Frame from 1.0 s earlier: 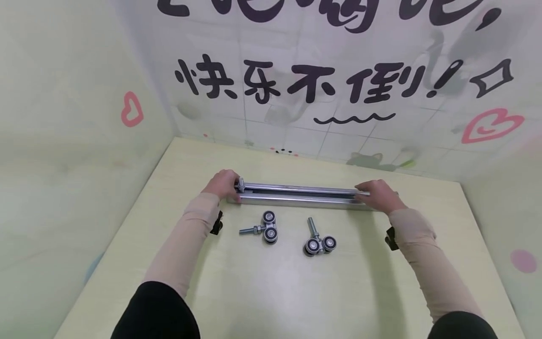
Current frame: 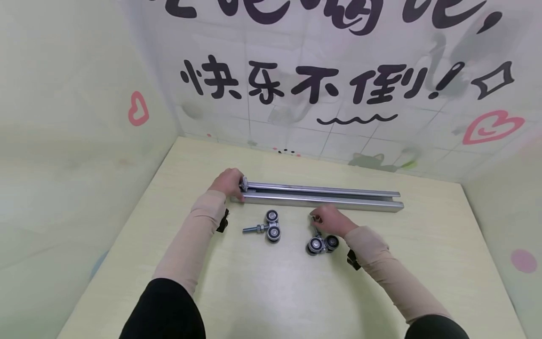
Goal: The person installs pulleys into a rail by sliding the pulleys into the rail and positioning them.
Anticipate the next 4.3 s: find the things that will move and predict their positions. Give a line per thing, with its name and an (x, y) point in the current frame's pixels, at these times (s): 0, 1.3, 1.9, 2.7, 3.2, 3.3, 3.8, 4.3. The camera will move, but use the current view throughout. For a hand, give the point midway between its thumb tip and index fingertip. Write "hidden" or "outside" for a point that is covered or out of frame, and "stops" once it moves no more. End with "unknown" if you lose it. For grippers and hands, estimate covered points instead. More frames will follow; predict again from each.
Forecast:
right hand: (304, 222) (307, 220) (312, 219) (312, 227) stops

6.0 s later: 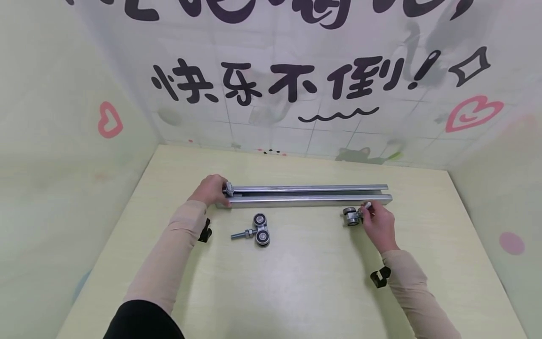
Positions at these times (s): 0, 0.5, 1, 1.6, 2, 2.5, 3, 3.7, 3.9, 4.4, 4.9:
metal four-wheel pulley with bolt: (355, 216) (369, 213) (379, 213) (390, 210) (398, 209) (401, 207) (401, 204) (395, 194) (394, 193) (390, 192) (388, 192)
right hand: (355, 206) (370, 202) (382, 201) (394, 199) (401, 199) (405, 197) (405, 194) (399, 183) (397, 182) (391, 183) (389, 183)

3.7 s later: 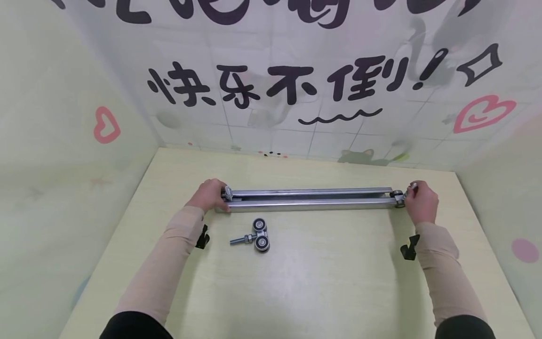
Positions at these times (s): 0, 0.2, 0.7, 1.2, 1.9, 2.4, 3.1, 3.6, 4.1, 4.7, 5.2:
metal four-wheel pulley with bolt: (400, 198) (398, 197) (394, 196) (393, 196) (396, 196) (390, 194) (381, 195) (373, 195) stops
right hand: (404, 187) (402, 186) (395, 186) (393, 186) (395, 186) (387, 185) (378, 186) (369, 187) (363, 188) (366, 195) (366, 198)

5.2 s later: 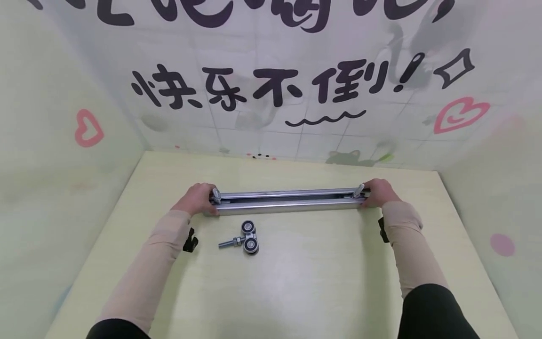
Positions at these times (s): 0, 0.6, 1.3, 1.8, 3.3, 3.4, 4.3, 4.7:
metal four-wheel pulley with bolt: (357, 192) (357, 192) (357, 192) (357, 192) (357, 192) (354, 192) (334, 193) (325, 194)
left hand: (211, 206) (215, 186) (308, 181) (353, 183) (348, 188) (344, 189) (325, 190) (316, 190)

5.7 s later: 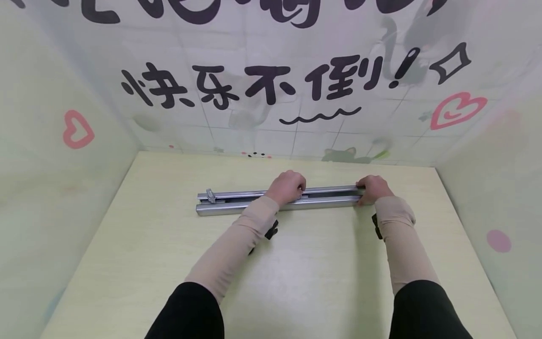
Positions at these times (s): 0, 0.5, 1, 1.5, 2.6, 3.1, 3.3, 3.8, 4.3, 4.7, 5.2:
metal four-wheel pulley with bolt: (300, 193) (292, 194) stops
metal four-wheel pulley with bolt: (252, 250) (252, 250) (252, 250) (252, 250) (252, 250) (252, 250) (252, 250) (252, 250) (252, 250) (252, 250) (238, 239)
left hand: (292, 190) (284, 191) (285, 191) (246, 170) (204, 205) (204, 206) stops
right hand: (350, 194) (350, 194) (349, 195) (349, 194) (349, 195) (348, 194) (344, 190) (294, 184) (235, 213) (218, 236) (215, 250)

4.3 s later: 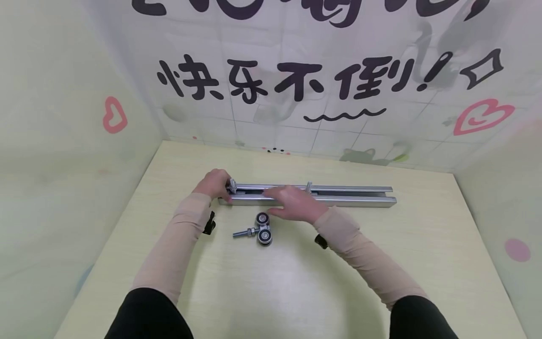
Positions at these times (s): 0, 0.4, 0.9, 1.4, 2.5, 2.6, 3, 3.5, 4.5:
metal four-wheel pulley with bolt: (258, 231) (258, 231) (262, 227) (263, 228) (266, 223) (272, 225) (274, 223) (274, 226) (274, 229)
right hand: (258, 203) (239, 225) (235, 239) (235, 237) (256, 220) (261, 218) (269, 215) (267, 217) (269, 221)

